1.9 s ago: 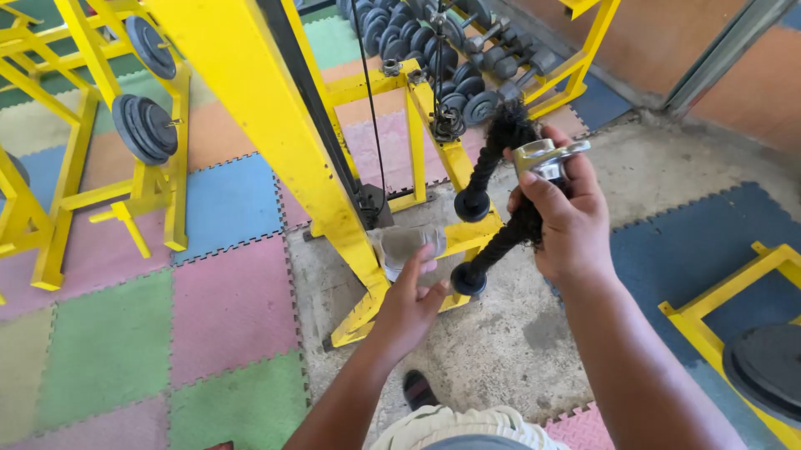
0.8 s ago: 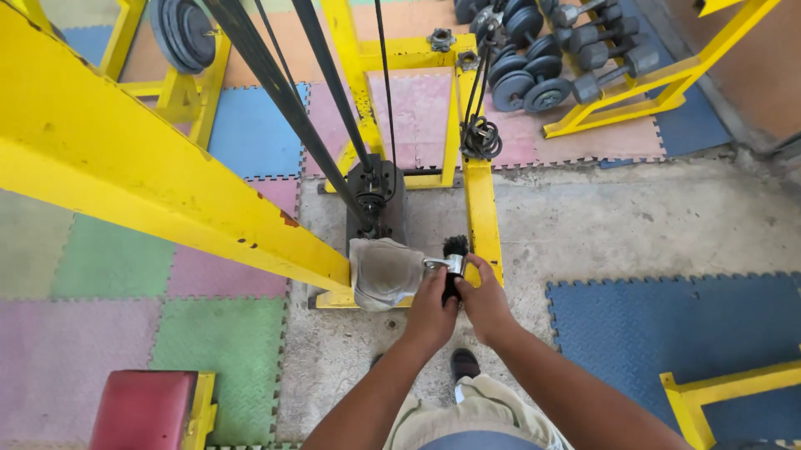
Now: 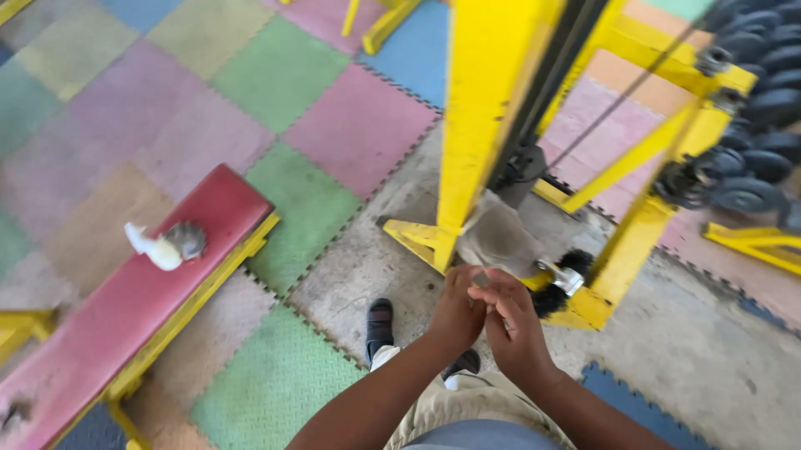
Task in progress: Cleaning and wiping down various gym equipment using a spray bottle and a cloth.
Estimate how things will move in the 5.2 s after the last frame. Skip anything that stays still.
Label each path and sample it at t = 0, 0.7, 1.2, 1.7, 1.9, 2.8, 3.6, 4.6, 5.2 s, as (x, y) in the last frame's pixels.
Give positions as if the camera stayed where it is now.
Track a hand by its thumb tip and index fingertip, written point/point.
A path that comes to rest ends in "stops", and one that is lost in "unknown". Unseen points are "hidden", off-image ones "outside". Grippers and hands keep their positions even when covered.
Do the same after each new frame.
white spray bottle: (155, 249) (155, 249) (155, 249) (155, 249) (155, 249) (155, 249) (122, 290) (108, 306) (100, 320)
gray-brown cloth with orange edge: (186, 239) (186, 239) (186, 239) (186, 239) (186, 239) (186, 239) (186, 239) (180, 253) (159, 263)
left hand: (487, 296)/(480, 270) (270, 337)/(247, 312) (123, 379)/(81, 360) (65, 337)/(35, 318) (56, 309)/(28, 292) (79, 317)/(64, 309) (120, 303)/(97, 291) (109, 312)/(101, 293) (102, 320)/(89, 309)
right hand: (491, 313)/(474, 294) (262, 348)/(233, 356) (142, 365)/(108, 360) (87, 323)/(59, 322) (81, 291)/(59, 287) (129, 277)/(130, 273) (122, 290)/(131, 283) (180, 287)/(183, 270) (162, 276)/(163, 277)

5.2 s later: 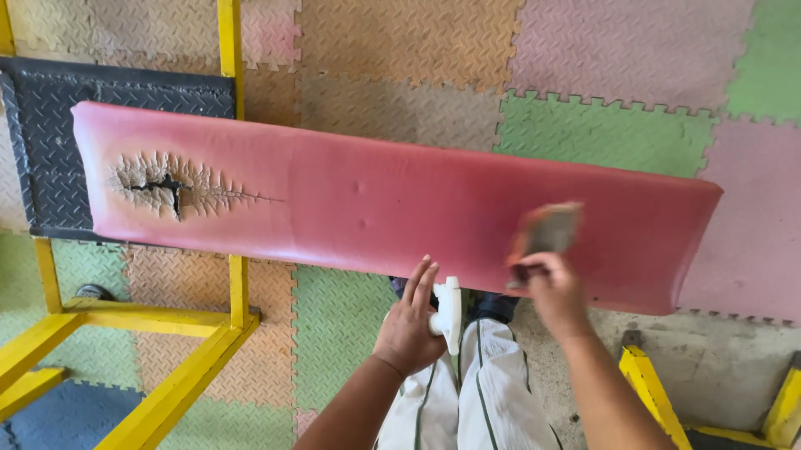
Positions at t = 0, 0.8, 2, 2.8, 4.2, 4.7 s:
white spray bottle: (441, 318) (421, 305) (470, 337) (420, 328) (350, 312) (411, 302)
gray-brown cloth with orange edge: (547, 238) (464, 179) (581, 297) (668, 220) (373, 214) (565, 151)
left hand: (446, 327)/(433, 263) (428, 315)/(412, 253) (456, 346)/(465, 297) (416, 337)/(408, 286) (356, 319)/(339, 269) (404, 314)/(405, 255)
right hand: (533, 268)/(527, 261) (438, 223)/(432, 194) (593, 334)/(565, 323) (636, 244)/(681, 210) (376, 258)/(357, 231) (549, 191)/(558, 148)

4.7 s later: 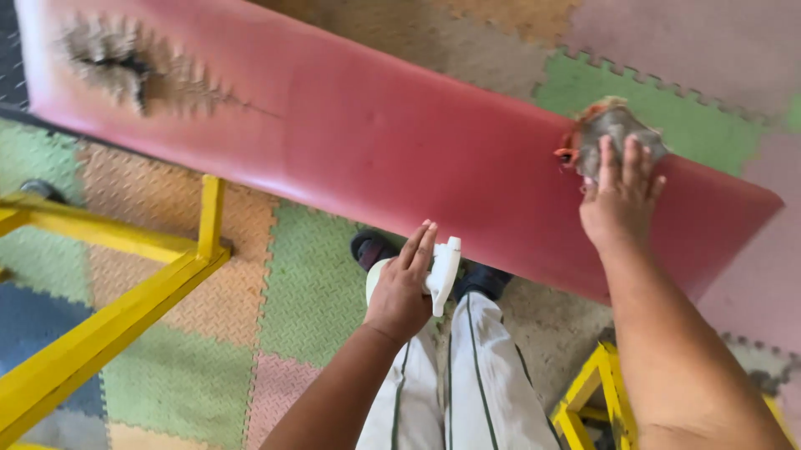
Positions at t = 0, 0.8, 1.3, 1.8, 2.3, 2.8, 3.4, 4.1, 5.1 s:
white spray bottle: (432, 279) (458, 309) (376, 286) (258, 285) (223, 241) (233, 147) (201, 125) (41, 89) (35, 154)
gray-brown cloth with orange edge: (613, 143) (526, 251) (607, 229) (507, 186) (304, 81) (392, 55) (422, 63) outside (176, 122)
left hand: (419, 289)/(431, 226) (438, 311)/(473, 256) (389, 298)/(365, 232) (275, 293)/(239, 237) (239, 247)/(205, 196) (244, 156)/(225, 106) (205, 134)/(186, 95) (59, 106)/(22, 48) (51, 162)/(24, 120)
right hand: (587, 182)/(609, 138) (543, 280)/(513, 263) (565, 240)/(596, 217) (472, 200)/(496, 174) (307, 131)/(282, 94) (380, 100)/(389, 43) (409, 115)/(427, 54) (222, 28)/outside (208, 125)/(166, 127)

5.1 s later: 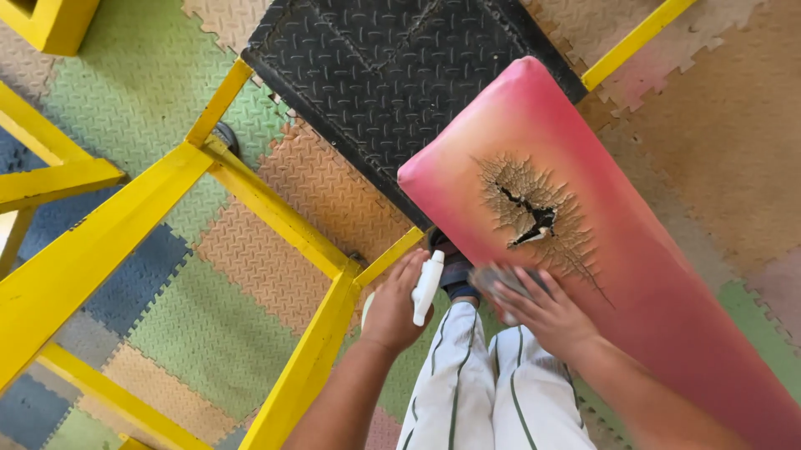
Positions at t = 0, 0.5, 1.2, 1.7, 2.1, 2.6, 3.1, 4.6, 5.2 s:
white spray bottle: (419, 291) (427, 312) (528, 376) (535, 365) (534, 386) (543, 384) (565, 368) (553, 415) outside
gray-brown cloth with orange edge: (503, 288) (464, 258) (714, 367) (600, 266) (621, 417) (566, 315) (707, 442) (620, 335) outside
left hand: (427, 305)/(425, 253) (434, 325)/(434, 272) (527, 393)/(550, 343) (539, 374)/(560, 325) (529, 394)/(563, 351) (549, 393)/(573, 344) (567, 381)/(576, 337) (558, 427)/(589, 373) outside
right hand: (535, 317)/(498, 292) (466, 290)/(455, 260) (669, 378)/(702, 360) (570, 301)/(592, 271) outside/(609, 426) (539, 350)/(548, 319) (693, 437)/(720, 432) (603, 356)/(612, 331) outside

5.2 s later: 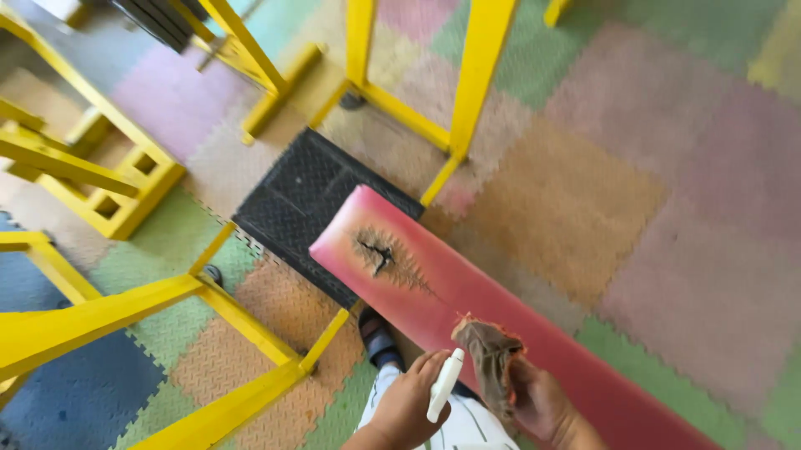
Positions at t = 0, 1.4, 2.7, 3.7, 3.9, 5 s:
white spray bottle: (439, 387) outside outside outside outside outside
gray-brown cloth with orange edge: (491, 361) (419, 375) outside outside outside hidden
left hand: (445, 407)/(449, 353) outside/(316, 429) outside outside outside unknown
right hand: (508, 355)/(484, 357) (440, 328)/(397, 325) outside outside outside unknown

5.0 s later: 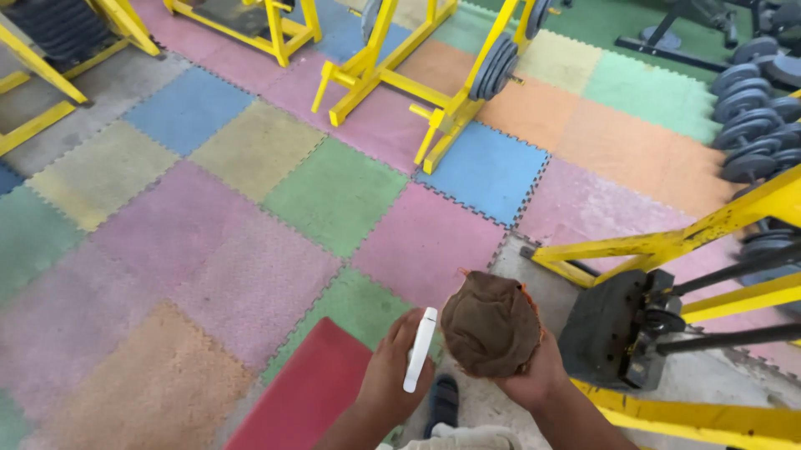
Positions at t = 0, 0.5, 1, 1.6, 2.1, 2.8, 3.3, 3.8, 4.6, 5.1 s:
white spray bottle: (418, 352) (455, 293) (411, 239) (336, 194) (299, 159) (259, 165) (180, 179) (109, 250) outside outside
gray-brown cloth with orange edge: (489, 324) (513, 270) (458, 229) (372, 188) (312, 146) (254, 146) (185, 185) (104, 231) hidden hidden
left hand: (425, 359)/(422, 308) (462, 300)/(456, 257) (419, 247)/(410, 208) (341, 198)/(326, 168) (306, 161)/(284, 145) (266, 161)/(235, 156) (191, 176)/(150, 173) (121, 245)/(72, 248) outside outside
right hand: (519, 305)/(489, 293) (534, 249)/(506, 242) (475, 211)/(453, 209) (382, 169)/(363, 175) (315, 127)/(301, 139) (253, 131)/(238, 150) unknown

